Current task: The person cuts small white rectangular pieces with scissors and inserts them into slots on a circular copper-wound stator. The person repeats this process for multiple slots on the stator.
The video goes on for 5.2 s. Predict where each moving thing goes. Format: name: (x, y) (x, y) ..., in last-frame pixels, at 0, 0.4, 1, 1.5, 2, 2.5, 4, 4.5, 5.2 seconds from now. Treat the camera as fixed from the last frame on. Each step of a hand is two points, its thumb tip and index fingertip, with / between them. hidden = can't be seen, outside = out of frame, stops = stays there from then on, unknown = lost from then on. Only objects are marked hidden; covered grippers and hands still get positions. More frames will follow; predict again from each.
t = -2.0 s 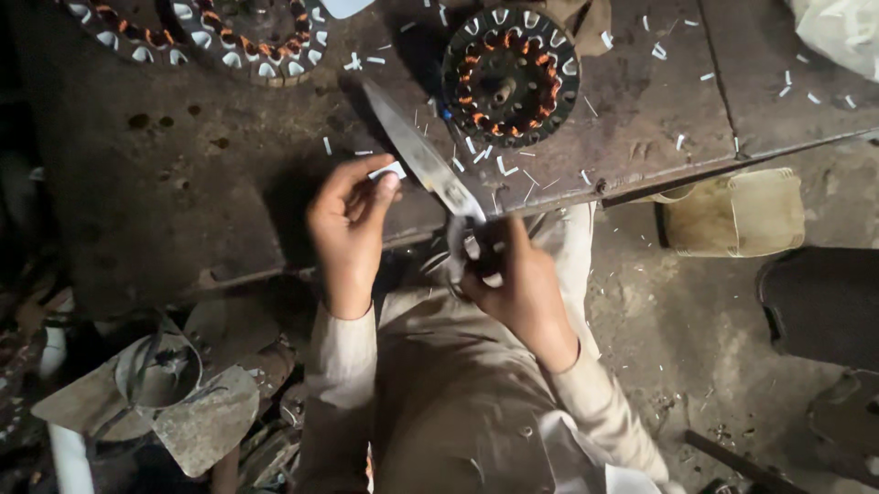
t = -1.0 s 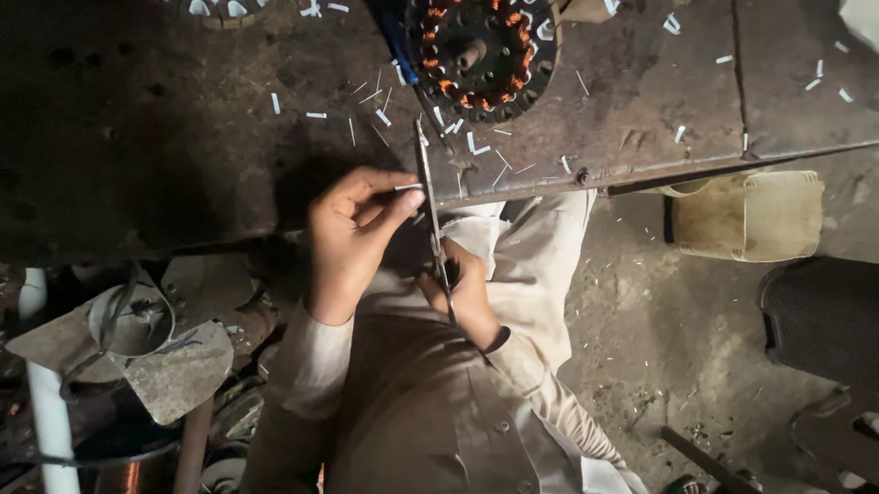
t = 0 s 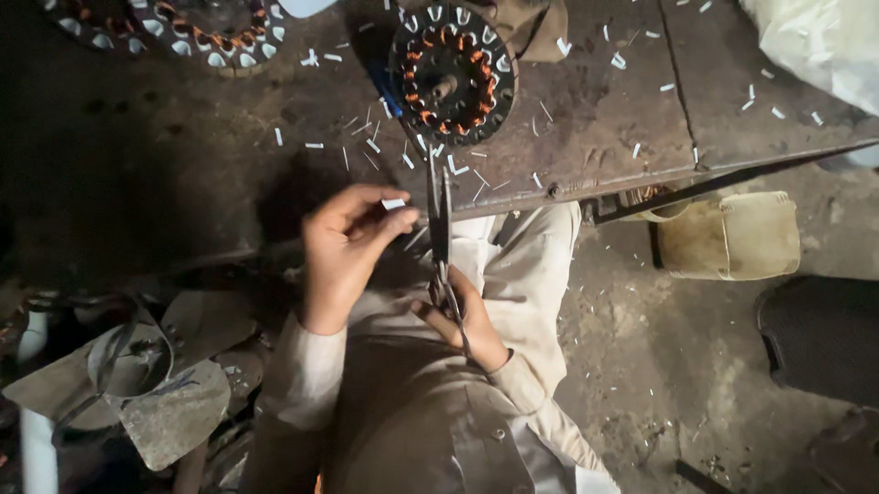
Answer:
large metal scissors: (441, 261) (436, 282) (439, 288) (444, 293) (456, 276) (462, 274) hidden hidden (706, 131)
small white insulation piece: (393, 204) (401, 188) (403, 182) (425, 188) (448, 178) (464, 179) (499, 321) (537, 281) (526, 237)
left hand: (410, 215)/(403, 196) (395, 196)/(395, 174) (400, 193)/(396, 166) (419, 200)/(414, 178) (441, 182)/(437, 158) (458, 196)/(452, 168) (457, 293)/(464, 276) (498, 287)/(512, 284) (515, 229)/(529, 222)
right hand: (416, 308)/(431, 290) (416, 340)/(428, 311) (422, 344)/(434, 323) (430, 337)/(448, 341) (434, 337)/(438, 295) (432, 328)/(447, 324) unknown

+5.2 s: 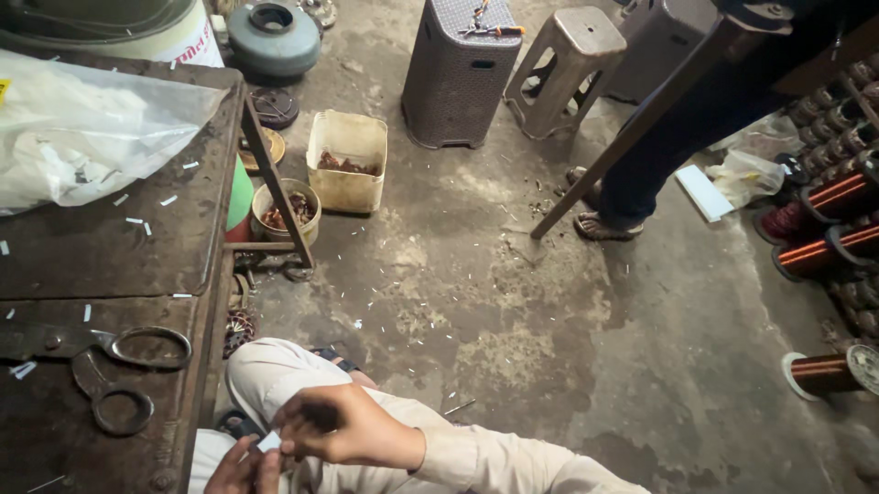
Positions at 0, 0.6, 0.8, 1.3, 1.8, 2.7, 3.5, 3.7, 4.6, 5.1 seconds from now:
small white insulation piece: (269, 442) (271, 460) (272, 469) outside outside hidden outside outside outside hidden
left hand: (267, 440)/(258, 424) (284, 463)/(286, 446) unknown
right hand: (289, 446)/(283, 427) (288, 455)/(276, 451) outside/(263, 493) outside outside outside outside outside outside outside

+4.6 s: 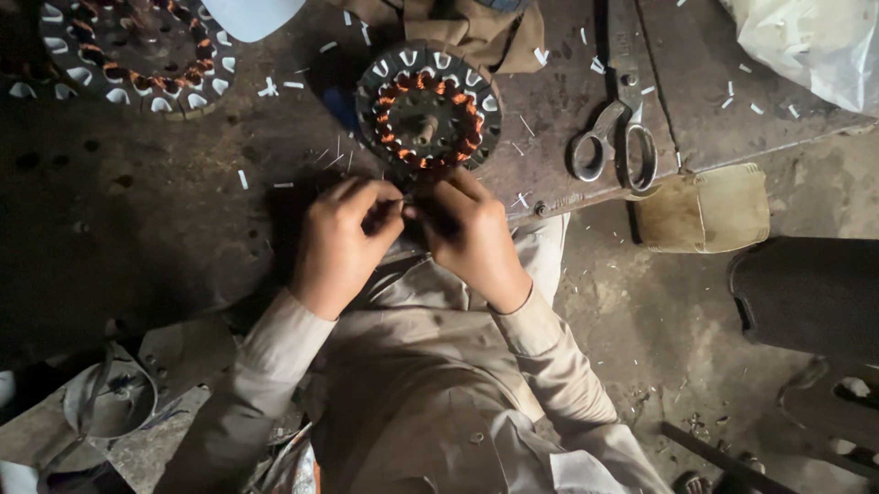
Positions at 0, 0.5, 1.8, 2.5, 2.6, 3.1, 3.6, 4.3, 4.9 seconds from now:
copper-wound stator with shaft: (429, 115) (429, 115) (429, 115) (517, 100) (520, 107) (529, 109) (529, 122) (515, 143) (526, 159)
small white insulation piece: (408, 206) hidden (460, 153) (573, 87) (571, 98) (574, 97) (555, 122) hidden hidden
left hand: (395, 212)/(392, 199) (404, 222)/(399, 204) (405, 109)/(368, 41) (487, 133)/(490, 85) (497, 141)/(499, 97) (503, 143)/(506, 95) (502, 142)/(506, 97) (517, 165)/(515, 118) (513, 197)/(538, 145)
right hand: (414, 212)/(420, 194) (432, 222)/(430, 208) (466, 170)/(474, 154) (548, 113)/(562, 102) (549, 120)/(563, 117) (550, 114)/(573, 111) (541, 127)/(584, 114) (527, 156)/(544, 123) (540, 184)/(566, 157)

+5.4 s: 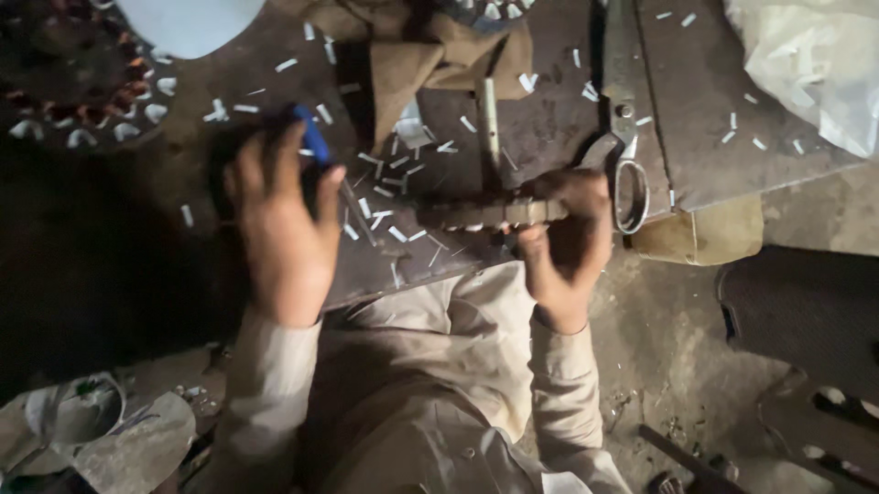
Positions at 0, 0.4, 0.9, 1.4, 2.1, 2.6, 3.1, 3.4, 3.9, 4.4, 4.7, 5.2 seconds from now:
large metal scissors: (621, 117) (621, 117) (621, 117) (617, 126) (561, 260) (562, 289) (563, 325) (410, 350) (352, 308) (342, 314) (334, 311) (339, 317)
copper-wound stator with shaft: (494, 214) (455, 201) (449, 180) (393, 165) stops
blue-handled screwdriver: (321, 154) (408, 161) hidden hidden hidden hidden hidden hidden hidden hidden hidden hidden
bunch of white insulation pieces: hidden hidden hidden hidden hidden hidden (675, 75) (161, 275) (145, 278) stops
small white insulation piece: hidden hidden hidden hidden hidden hidden hidden hidden hidden (124, 277) (250, 272) (274, 277)
left hand: (337, 161)/(300, 114) (400, 188)/(403, 145) (370, 197)/(373, 172) (428, 250)/(421, 225) (814, 81)/(816, 80) outside/(793, 4) (619, 95)/(650, 55) (172, 246)/(169, 235) (79, 223)/(82, 244) (120, 283)/(112, 261) (256, 284)/(246, 270) (265, 288)/(257, 276)
right hand: (522, 223)/(547, 185) (492, 171)/(505, 144) (462, 170)/(487, 108) (591, 200)/(628, 172) (548, 283)/(559, 264) (537, 346)/(548, 325) (518, 378)/(516, 370) (420, 393)/(423, 386) (370, 378)/(365, 326) (354, 384)/(358, 337) (328, 365)/(341, 328) (326, 359)/(339, 332)

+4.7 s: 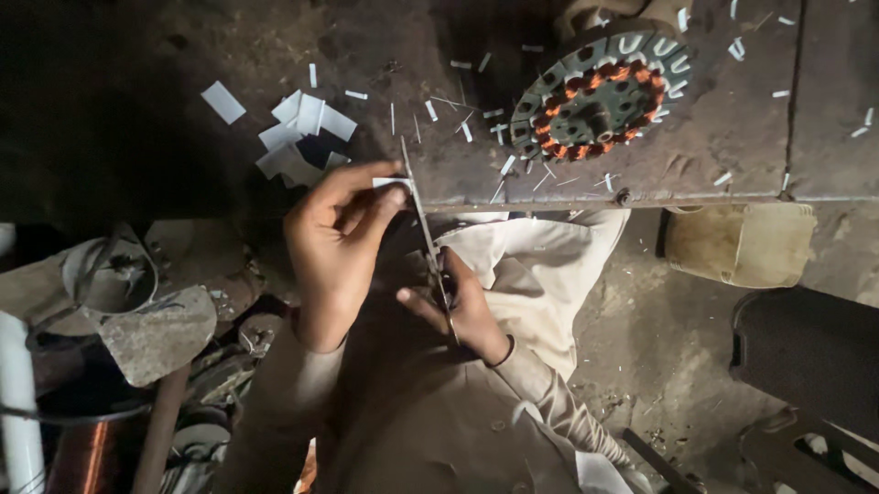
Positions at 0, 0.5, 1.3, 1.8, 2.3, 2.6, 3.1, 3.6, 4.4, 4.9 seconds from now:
large metal scissors: (429, 247) (428, 254) (435, 266) (447, 271) (442, 287) (443, 288) (447, 285) (454, 290) (441, 290) (455, 286)
small white insulation piece: (391, 182) (411, 195) (401, 193) (410, 202) (396, 181) (396, 194) (403, 189) (431, 204) (422, 196) (449, 197)
left hand: (393, 197)/(388, 179) (399, 203)/(394, 189) (408, 212)/(399, 182) (404, 207)/(395, 202) (394, 190)/(384, 173) (401, 202)/(399, 186) (398, 195)/(397, 159) (430, 216)/(428, 189) (417, 202)/(401, 177) (439, 211)/(433, 184)
right hand: (402, 297)/(420, 265) (398, 290)/(415, 268) (421, 315)/(421, 276) (425, 326)/(435, 306) (422, 339)/(430, 320) (425, 347)/(436, 324) (428, 343)/(440, 327) (437, 335)/(454, 338) (426, 339)/(428, 314) (441, 332)/(450, 322)

